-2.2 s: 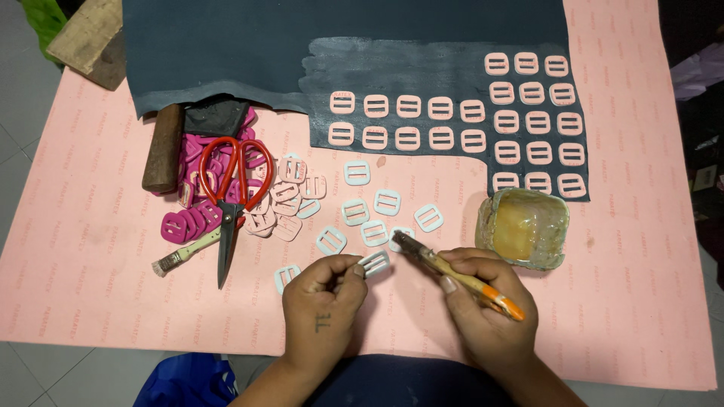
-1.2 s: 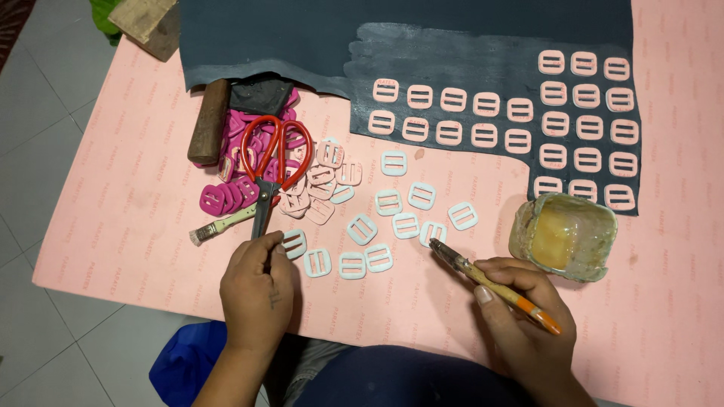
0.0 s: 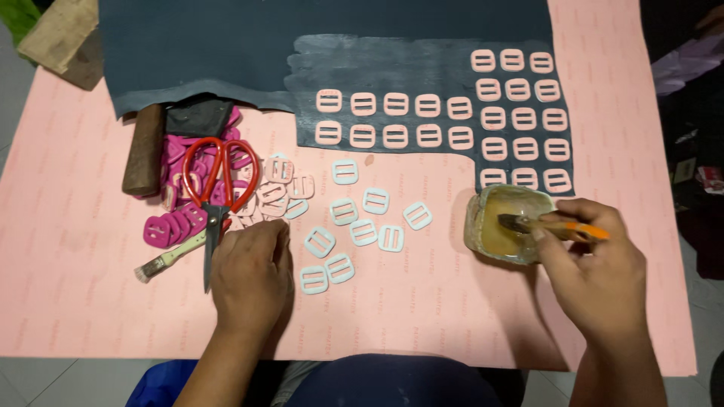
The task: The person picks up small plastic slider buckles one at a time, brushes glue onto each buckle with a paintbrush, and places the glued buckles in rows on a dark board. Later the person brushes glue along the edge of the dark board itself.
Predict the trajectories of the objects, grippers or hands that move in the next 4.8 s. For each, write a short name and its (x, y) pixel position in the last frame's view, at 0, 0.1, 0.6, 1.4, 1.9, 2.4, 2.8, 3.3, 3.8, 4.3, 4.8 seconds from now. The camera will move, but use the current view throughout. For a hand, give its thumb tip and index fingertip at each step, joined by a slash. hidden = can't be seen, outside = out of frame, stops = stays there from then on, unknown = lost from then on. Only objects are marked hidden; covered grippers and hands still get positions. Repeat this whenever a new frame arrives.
orange-handled glue brush: (554, 227) (535, 228) (548, 273) (444, 277) (432, 290) (413, 302) (455, 272) (464, 268) (468, 264) (439, 259) (416, 265)
white and pink slider buckle: hidden hidden (312, 239) (363, 259) (353, 255) (348, 247) (360, 277) (350, 266) stops
white and pink slider buckle: hidden hidden hidden hidden hidden hidden hidden hidden hidden (321, 221) (344, 241)
left hand: (284, 239)/(283, 227) (281, 237)/(276, 224) (299, 252)/(302, 243) (353, 277)/(364, 267) (346, 264)/(353, 259) (337, 259)/(347, 254) (350, 284)/(355, 278) (337, 277)/(338, 265) (285, 202)/(275, 188) (303, 221)/(311, 216) (335, 257)/(339, 248)
right hand: (542, 232)/(567, 207) (523, 229)/(546, 204) (532, 269)/(544, 251) (441, 283)/(445, 265) (418, 297)/(426, 277) (400, 308)/(411, 287) (439, 274)/(452, 261) (452, 269)/(464, 257) (459, 265)/(468, 253) (432, 267)/(439, 249) (406, 274)/(412, 255)

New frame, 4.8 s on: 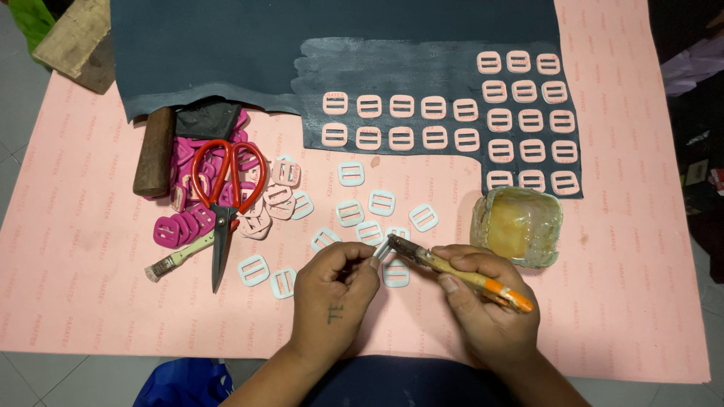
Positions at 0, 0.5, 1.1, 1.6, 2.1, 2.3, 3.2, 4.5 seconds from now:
orange-handled glue brush: (460, 274) (434, 302) (456, 278) (422, 308) (466, 282) (464, 282) (464, 284) (474, 278)
white and pink slider buckle: (382, 249) (375, 246) (375, 257) (362, 237) (310, 212) (312, 187) (330, 174) (330, 174)
left hand: (374, 265)/(377, 256) (361, 253)/(367, 254) (364, 265)/(364, 265) (345, 245)/(352, 248) (301, 223)/(297, 218) (310, 194)/(308, 189) (312, 190)/(307, 181) (268, 200)/(275, 193)
right hand: (449, 283)/(456, 264) (424, 308)/(428, 293) (441, 285)/(452, 266) (411, 316)/(418, 298) (456, 290)/(462, 273) (456, 290)/(461, 273) (457, 293)/(461, 275) (464, 286)/(468, 268)

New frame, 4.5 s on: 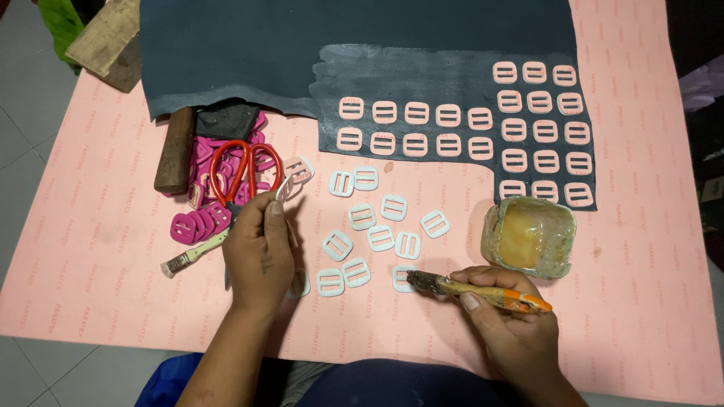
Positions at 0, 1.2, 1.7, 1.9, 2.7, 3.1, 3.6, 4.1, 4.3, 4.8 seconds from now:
orange-handled glue brush: (480, 292) (448, 302) (448, 305) (465, 304) (631, 242) (613, 253) (601, 254) (597, 256) (636, 258) (636, 258)
white and pink slider buckle: (283, 189) (395, 246) (391, 254) (384, 253) (327, 208) (329, 197) (315, 199) stops
left hand: (280, 207)/(287, 200) (381, 275)/(385, 254) (370, 263)/(378, 255) (361, 259)/(370, 253) (306, 216)/(305, 208) (297, 208)/(298, 191) (297, 214)/(294, 211) (295, 233)/(299, 224) (298, 230)/(297, 217) (359, 300)/(361, 294)
right hand: (470, 300)/(474, 281) (434, 314)/(440, 297) (435, 318)/(440, 303) (440, 312)/(448, 297) (630, 246)/(628, 244) (644, 259)/(629, 254) (631, 265)/(602, 258) (627, 270)/(601, 264) (630, 299)/(636, 290) (410, 263)/(414, 235)

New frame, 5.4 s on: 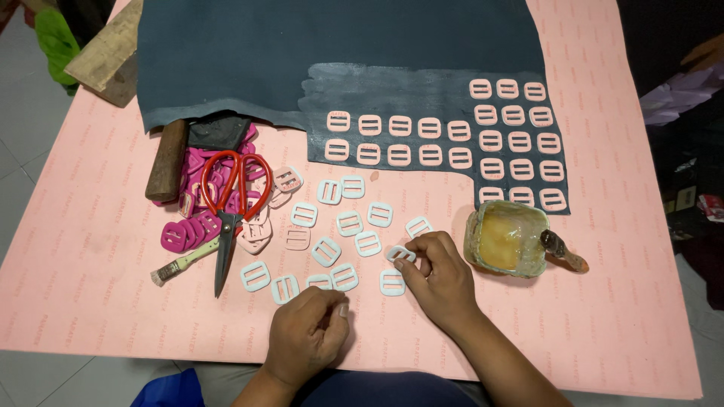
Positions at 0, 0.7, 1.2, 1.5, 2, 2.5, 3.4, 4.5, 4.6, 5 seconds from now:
white and pink slider buckle: (400, 254) (411, 242) (401, 332) (434, 297) (439, 124) (451, 136) (451, 137) (451, 135) stops
white and pink slider buckle: (419, 227) (419, 227) (419, 227) (419, 227) (419, 227) (419, 227) (419, 227) (419, 227) (419, 227) (448, 265)
left hand: (341, 306)/(341, 300) (352, 309)/(350, 302) (363, 326)/(391, 310) (399, 312)/(410, 288) (426, 141)/(427, 106) (440, 154)/(439, 121) (440, 156)/(439, 122) (438, 141)/(440, 115) (426, 133)/(430, 103) (423, 300)/(423, 271)
right hand: (399, 263)/(411, 251) (412, 252)/(420, 245) (418, 345)/(424, 331) (460, 311)/(455, 295) (481, 149)/(475, 143) (486, 154)/(475, 144) (475, 160)/(465, 143) (468, 166)/(448, 146) stops

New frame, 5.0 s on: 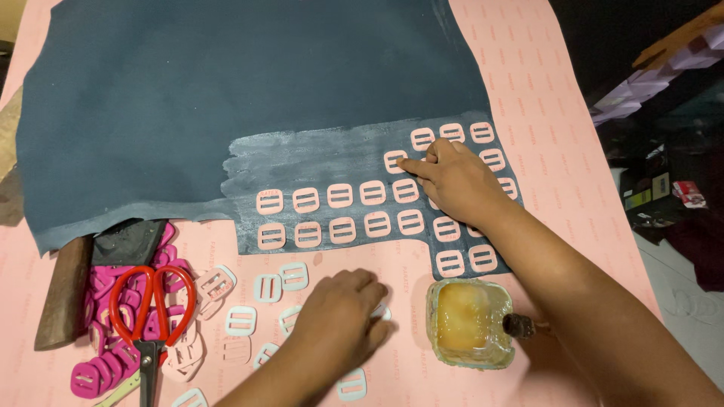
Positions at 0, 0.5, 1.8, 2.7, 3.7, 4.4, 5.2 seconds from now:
white and pink slider buckle: (382, 311) (387, 247) (390, 136) (361, 163) (367, 164) (367, 165) (374, 162)
white and pink slider buckle: (333, 314) (333, 314) (333, 314) (333, 314) (333, 314) (333, 314) (351, 312)
left hand: (390, 326)/(386, 297) (383, 253)/(378, 233) (382, 150)/(384, 144) (354, 175)/(356, 168) (360, 178)/(361, 170) (366, 180)/(367, 172) (358, 323)/(357, 285)
right hand: (424, 182)/(402, 166) (419, 185)/(409, 172) (486, 128)/(497, 111) (500, 134)/(507, 113) (471, 133)/(463, 114) (406, 185)/(374, 165) (405, 178)/(382, 157)

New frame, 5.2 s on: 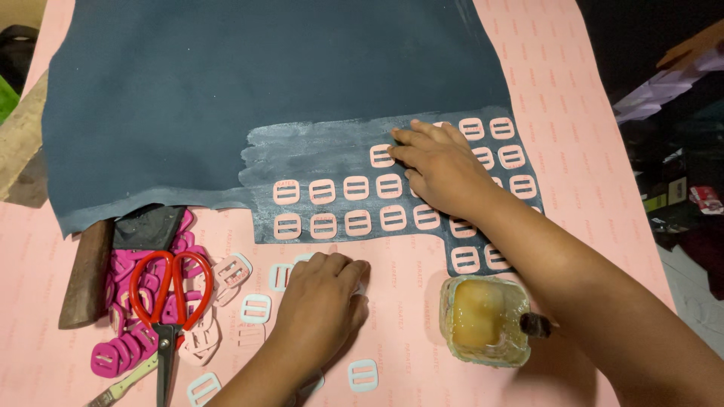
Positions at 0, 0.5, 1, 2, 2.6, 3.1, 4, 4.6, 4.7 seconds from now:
white and pink slider buckle: (360, 288) (380, 208) (372, 171) (352, 162) (348, 162) (347, 154) stops
white and pink slider buckle: (305, 260) (305, 260) (305, 260) (305, 260) (305, 260) (331, 250) (371, 235) (381, 194) (381, 194)
left hand: (364, 304)/(365, 268) (360, 186)/(372, 191) (368, 190)/(364, 174) (352, 175)/(350, 154) (354, 172)/(352, 152) (360, 242)/(361, 233) (394, 237)/(382, 224) (389, 206)/(390, 181) (390, 209)/(391, 179)
right hand: (412, 173)/(391, 152) (386, 196)/(378, 187) (391, 160)/(389, 156) (402, 173)/(392, 158) (391, 175)/(356, 162) (403, 178)/(363, 160) (403, 164)/(396, 153) (400, 164)/(400, 167) (401, 162)/(398, 164)

